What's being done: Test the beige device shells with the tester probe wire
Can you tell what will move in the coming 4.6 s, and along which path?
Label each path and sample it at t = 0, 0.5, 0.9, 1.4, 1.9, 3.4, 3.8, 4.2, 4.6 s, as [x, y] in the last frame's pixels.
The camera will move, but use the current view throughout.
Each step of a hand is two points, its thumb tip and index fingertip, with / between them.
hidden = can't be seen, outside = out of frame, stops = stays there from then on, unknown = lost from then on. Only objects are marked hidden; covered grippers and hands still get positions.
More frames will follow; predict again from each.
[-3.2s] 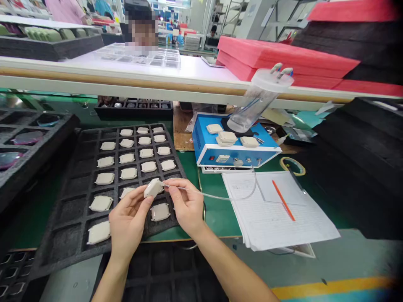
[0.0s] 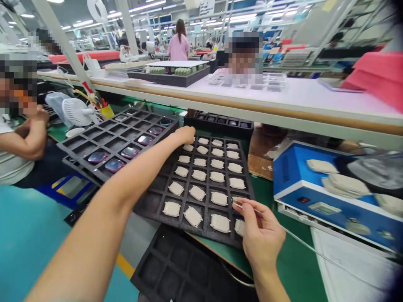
tester probe wire: [315, 250] [302, 241] [319, 253] [334, 257] [330, 252] [328, 250] [328, 250] [314, 239] [310, 234]
beige device shell: [120, 117] [148, 137] [178, 158] [227, 192] [229, 191] [230, 191] [229, 192] [230, 190] [231, 188]
left hand: [196, 142]/[193, 138] [133, 113]/[123, 115] unknown
right hand: [244, 203]/[241, 202] [243, 203]/[241, 203] [245, 203]/[242, 203] [250, 199]/[244, 198] [247, 200]/[243, 197] [247, 199]/[243, 197] [247, 199]/[243, 197] [248, 196]/[242, 195] [249, 194]/[242, 191]

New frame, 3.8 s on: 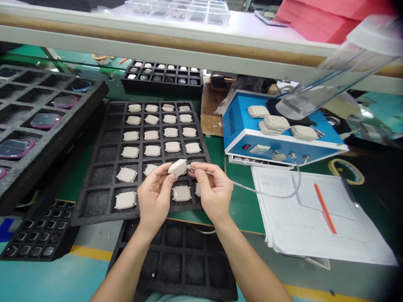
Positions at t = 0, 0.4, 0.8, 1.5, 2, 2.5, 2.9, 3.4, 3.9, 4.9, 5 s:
tester probe wire: [263, 194] [253, 187] [250, 183] [251, 183] [251, 184] [254, 186] [255, 186] [258, 186] [261, 208] [248, 195] [247, 197]
beige device shell: [178, 168] [178, 166] [177, 164] [177, 163] [178, 163] [177, 164] [177, 164] [179, 163] [105, 193] [95, 207] [95, 207]
beige device shell: [6, 74] [6, 74] [6, 74] [6, 74] [6, 74] [6, 74] [6, 74] [6, 74] [6, 74] outside [1, 69]
left hand: [176, 173]/[173, 166] [176, 171]/[171, 163] [176, 168]/[171, 160] [176, 168]/[170, 160] [176, 168]/[170, 160] [176, 169]/[169, 161] [176, 169]/[169, 161] [177, 169]/[170, 161] [96, 194]/[106, 181] [31, 76]/outside [31, 82]/outside

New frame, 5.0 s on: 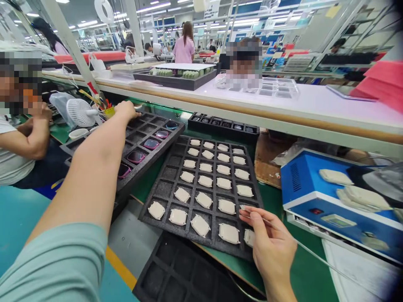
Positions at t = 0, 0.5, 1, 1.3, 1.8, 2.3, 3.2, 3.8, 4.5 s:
tester probe wire: [327, 266] [338, 275] [360, 281] [355, 274] [359, 273] [353, 269] [353, 267] [339, 258] [342, 259]
beige device shell: [138, 107] [167, 137] [231, 203] [241, 204] [248, 201] [248, 201] [249, 201] [255, 200] [254, 201]
left hand: [148, 115]/[134, 110] [138, 112]/[130, 109] [223, 204]/[219, 194] [235, 208]/[227, 199] [238, 203]/[226, 196] stops
right hand: [251, 211]/[247, 210] [253, 213]/[249, 212] [266, 214]/[258, 211] [257, 212]/[251, 208] [262, 212]/[256, 209] [260, 211]/[254, 208] [261, 211]/[254, 209] [260, 209]/[253, 205] [260, 209]/[253, 205]

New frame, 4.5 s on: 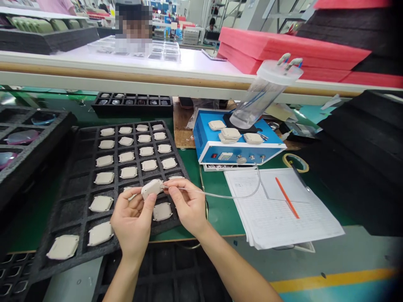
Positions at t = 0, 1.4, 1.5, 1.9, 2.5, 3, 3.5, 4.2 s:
tester probe wire: [223, 196] [222, 196] [222, 196] [222, 197] [222, 197] [221, 197] [237, 206] [229, 203]
beige device shell: [152, 189] [152, 189] [152, 188] [152, 188] [152, 189] [152, 189] [150, 194] [62, 229]
left hand: [154, 193]/[142, 190] [154, 193]/[142, 190] [154, 193]/[142, 190] [155, 193]/[142, 190] [154, 194]/[141, 191] [155, 194]/[141, 191] [141, 199]/[134, 195] [72, 229]/[66, 223]
right hand: [170, 188]/[165, 187] [170, 187]/[165, 187] [170, 187]/[165, 187] [169, 187]/[164, 188] [169, 187]/[164, 187] [169, 188]/[164, 188] [173, 192]/[169, 191] [171, 196]/[172, 191]

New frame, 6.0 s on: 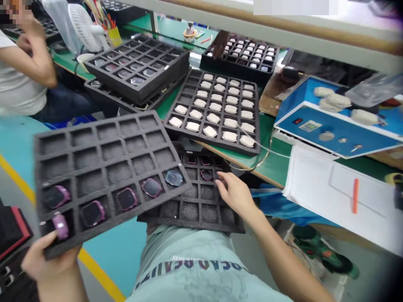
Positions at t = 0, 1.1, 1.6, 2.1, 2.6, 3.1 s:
black foam grid tray: [108, 172] [111, 186] [107, 192] [107, 191] [112, 186] [98, 194]
blue watch case: [174, 178] [166, 192] [164, 203] [163, 201] [166, 198] [156, 205]
purple watch case: [151, 187] [166, 180] [177, 173] stops
purple watch case: [127, 199] [135, 208] [128, 221] [119, 223] [126, 217] [169, 169]
purple watch case: [93, 213] [110, 219] [100, 232] [98, 232] [102, 224] [90, 237]
purple watch case: [59, 225] [87, 233] [75, 246] [65, 250] [70, 242] [58, 259]
purple watch case: [55, 197] [83, 208] [74, 218] [64, 221] [69, 215] [61, 227]
left hand: [64, 224]/[63, 194] [76, 235]/[75, 228] [67, 245]/[65, 234] [62, 245]/[61, 231] [66, 236]/[65, 226] [51, 254]/[52, 244]
right hand: [219, 183]/[216, 175] [165, 184]/[164, 182] [176, 173]/[177, 169] [125, 219]/[123, 218] [128, 219]/[126, 214] [165, 168]/[165, 165]

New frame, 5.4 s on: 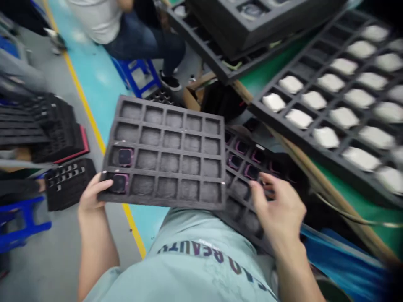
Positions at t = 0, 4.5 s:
black foam grid tray: [252, 189] [211, 176]
purple watch case: [235, 162] [193, 157]
purple watch case: [251, 171] [212, 154]
purple watch case: [119, 183] [175, 183]
purple watch case: [125, 157] [193, 179]
left hand: [115, 182]/[113, 175] [174, 160]/[169, 157]

